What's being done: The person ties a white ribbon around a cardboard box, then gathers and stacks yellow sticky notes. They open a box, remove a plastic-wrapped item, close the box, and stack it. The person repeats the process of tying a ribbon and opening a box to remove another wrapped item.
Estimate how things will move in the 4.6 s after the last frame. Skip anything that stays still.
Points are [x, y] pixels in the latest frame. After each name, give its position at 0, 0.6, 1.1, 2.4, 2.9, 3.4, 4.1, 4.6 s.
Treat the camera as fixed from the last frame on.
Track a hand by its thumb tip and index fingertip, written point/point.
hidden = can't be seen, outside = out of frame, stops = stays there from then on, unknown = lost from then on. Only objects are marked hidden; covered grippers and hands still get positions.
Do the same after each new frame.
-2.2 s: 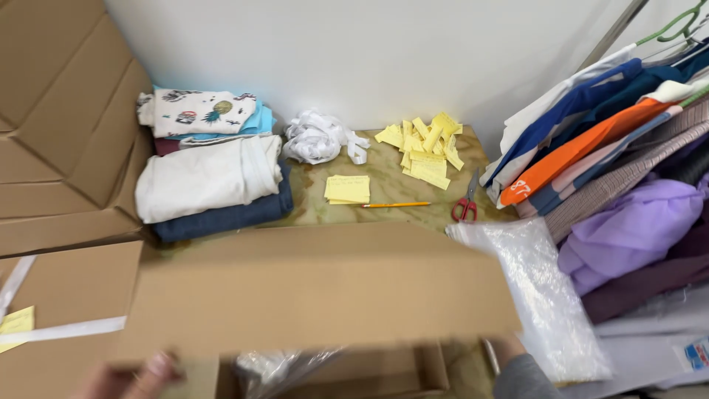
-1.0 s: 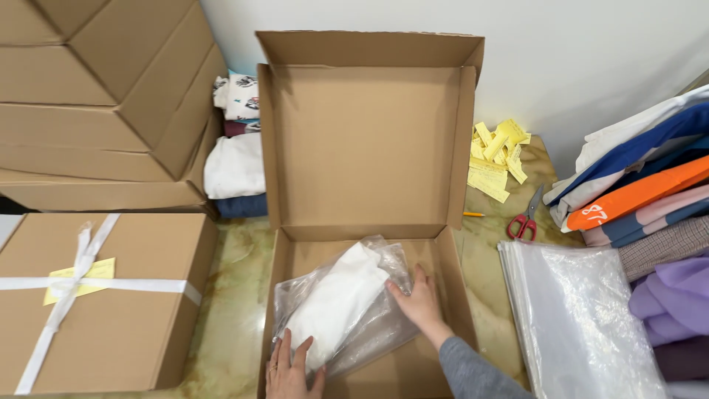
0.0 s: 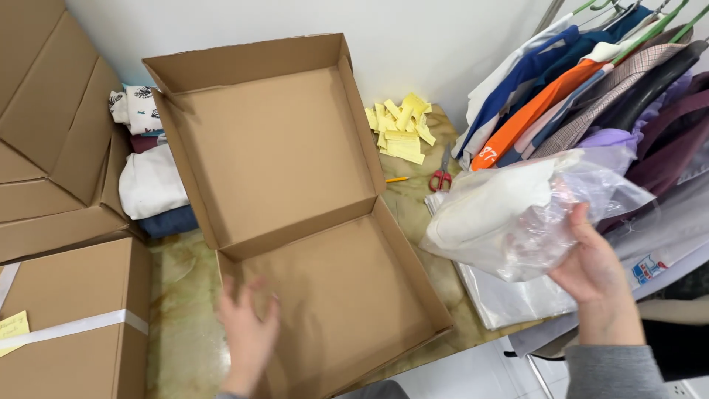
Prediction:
cardboard box: [305, 227] [295, 229] [273, 248] [285, 313] [289, 320] [271, 304] [242, 239] [240, 252]
white garment in plastic bag: [521, 211] [456, 216] [426, 258] [372, 331] stops
left hand: [273, 297]/[265, 282] [184, 164]/[170, 168] [137, 245]/[133, 221] outside/[159, 396] outside outside/[82, 396] [51, 292]/[38, 269] [59, 275]/[2, 242]
right hand: [577, 203]/[536, 196] [486, 227]/[470, 214] [439, 293]/[427, 301] [388, 328]/[384, 335] [384, 339]/[395, 341] [431, 290]/[407, 271] [357, 182]/[367, 170] [359, 144]/[338, 136]

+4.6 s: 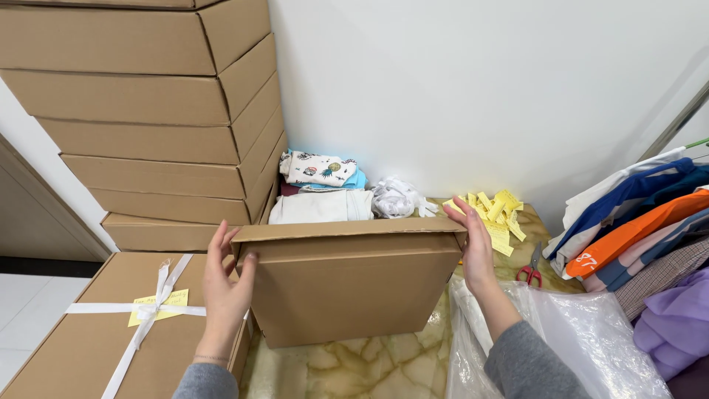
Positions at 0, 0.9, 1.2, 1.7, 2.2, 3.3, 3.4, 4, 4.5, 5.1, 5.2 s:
cardboard box: [349, 279] [362, 335] [368, 318] [298, 31] outside outside outside hidden hidden hidden hidden
stack of cardboard boxes: [166, 127] [166, 127] [166, 127] [166, 127] [166, 127] [166, 127] [98, 83] [214, 131] [203, 137] [229, 150] [232, 150]
left hand: [249, 254]/[228, 224] [247, 384]/[250, 376] [267, 394]/[262, 372] [71, 215]/[62, 172] outside outside outside [108, 177]/[122, 187] [120, 183]/[122, 190] [155, 245]/[150, 238] [159, 244]/[152, 235]
right hand: [471, 212]/[450, 204] [470, 363]/[468, 356] [472, 367]/[473, 351] [472, 159]/[462, 135] outside outside outside [245, 208]/[276, 190] [236, 200]/[279, 185] [273, 253]/[286, 263] [277, 251]/[290, 259]

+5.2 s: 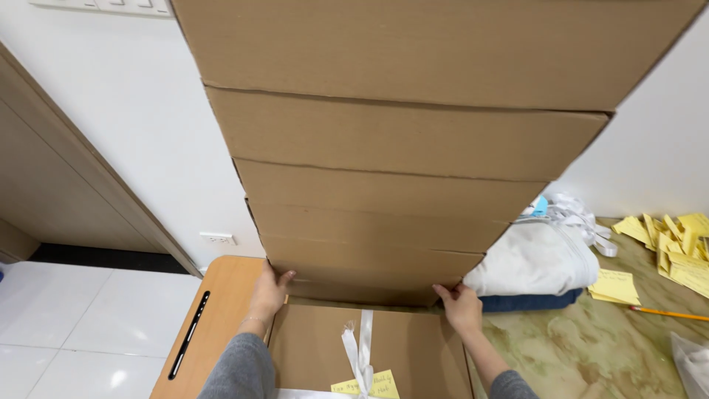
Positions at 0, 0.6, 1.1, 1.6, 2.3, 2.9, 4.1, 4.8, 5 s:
cardboard box: [368, 358] [368, 358] outside outside outside stops
white ribbon: [361, 375] [361, 375] [361, 375] [361, 375] [361, 375] [361, 375] [608, 387] outside outside
yellow sticky note: [371, 387] [371, 387] [371, 387] [371, 387] [546, 389] [535, 362] [613, 276] stops
stack of cardboard boxes: [388, 155] [387, 164] [386, 223] stops
left hand: [292, 269]/[277, 254] [291, 266]/[261, 256] outside outside [510, 398]/[499, 370] outside/[503, 373] [535, 394]/[533, 381] [505, 343]/[497, 346] [483, 322]/[489, 333]
right hand: [437, 282]/[446, 288] [444, 291]/[461, 286] outside/[462, 393] outside [554, 384]/[550, 359] [540, 352]/[545, 351] [542, 378]/[530, 363] [535, 381]/[533, 369] [538, 385]/[534, 355]

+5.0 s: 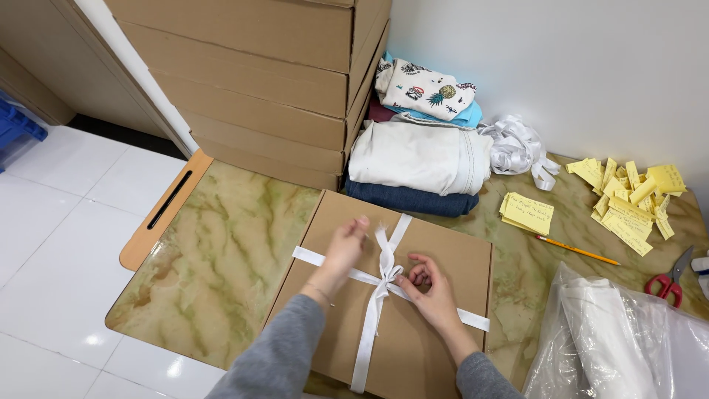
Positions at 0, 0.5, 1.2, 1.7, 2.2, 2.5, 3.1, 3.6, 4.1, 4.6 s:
white ribbon: [387, 279] [389, 278] [368, 276] [372, 267] [384, 289] [390, 264] [479, 199] [443, 152] [479, 184] [609, 191]
left hand: [365, 218]/[371, 231] [396, 248]/[392, 250] [331, 273]/[319, 260] [280, 281]/[279, 266] [300, 293]/[302, 266] [384, 257]/[387, 270] [451, 188]/[493, 230] [451, 87]/[453, 114] [465, 214]/[503, 249] [515, 223]/[508, 253]
right hand: [398, 280]/[408, 258] [392, 284]/[401, 262] [384, 287]/[386, 278] [408, 264]/[413, 265] [382, 301]/[392, 289] [388, 268]/[389, 282] [496, 106]/[474, 119] [462, 200]/[402, 213] [510, 136]/[509, 161] outside

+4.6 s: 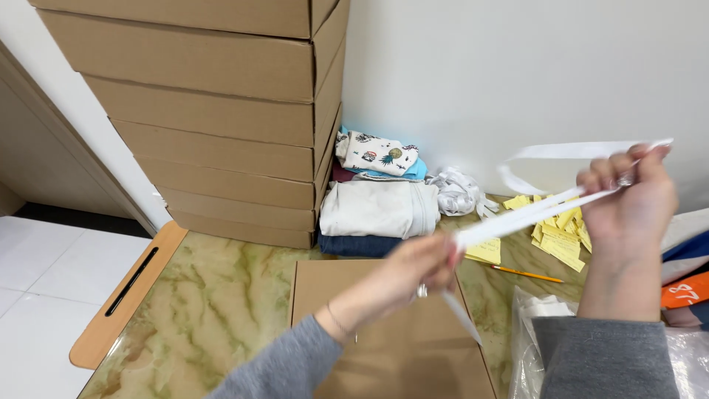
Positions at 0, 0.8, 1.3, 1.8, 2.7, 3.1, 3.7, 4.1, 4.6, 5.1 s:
cardboard box: [388, 338] [388, 338] [388, 338] [388, 338] [388, 338] [388, 338] [388, 338] [388, 338] [376, 356] [357, 393]
white ribbon: [526, 216] [401, 241] [410, 259] [398, 279] [472, 277] [489, 182] [476, 184] [465, 191] hidden hidden
left hand: [451, 243]/[452, 268] [405, 201]/[396, 202] [343, 206]/[343, 206] [440, 337]/[440, 295] [452, 240]/[450, 243] [451, 239]/[428, 230] [390, 281]/[384, 269] [319, 335]/[320, 324] [274, 378]/[277, 376] outside
right hand: [625, 151]/[617, 159] [391, 279]/[377, 231] [437, 257]/[433, 278] [388, 259]/[391, 271] [456, 283]/[448, 266] [488, 194]/[480, 179] [474, 206]/[478, 172] [489, 333]/[481, 331] [481, 385]/[472, 386] outside

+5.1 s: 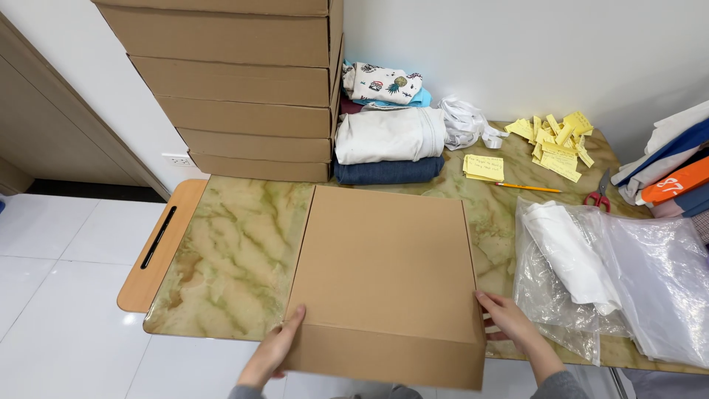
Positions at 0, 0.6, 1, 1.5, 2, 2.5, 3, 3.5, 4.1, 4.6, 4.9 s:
cardboard box: [385, 279] [392, 215] [391, 206] [391, 206] [394, 236] [389, 211] [387, 220] [379, 254] [379, 266] [385, 265] [408, 232]
blue garment in plastic bag: hidden [379, 272] [374, 273] [375, 275] [383, 278] [381, 283] [630, 336] [518, 259] stops
left hand: [300, 307]/[285, 329] [298, 138]/[279, 126] [325, 182]/[317, 176] [326, 259]/[312, 242] [349, 214]/[351, 191] [362, 141]/[362, 137] [362, 134]/[360, 125] [341, 273]/[344, 259] [297, 347]/[291, 382] [278, 278]/[284, 273] [277, 241]/[274, 217]
right hand: [478, 291]/[470, 298] [472, 267]/[468, 257] [412, 252]/[420, 234] [398, 249]/[409, 237] [411, 251]/[422, 240] [405, 262]/[409, 256] outside/[702, 337] [560, 284]/[567, 297] [456, 315]/[473, 308] [494, 306]/[484, 307] [556, 248]/[537, 226]

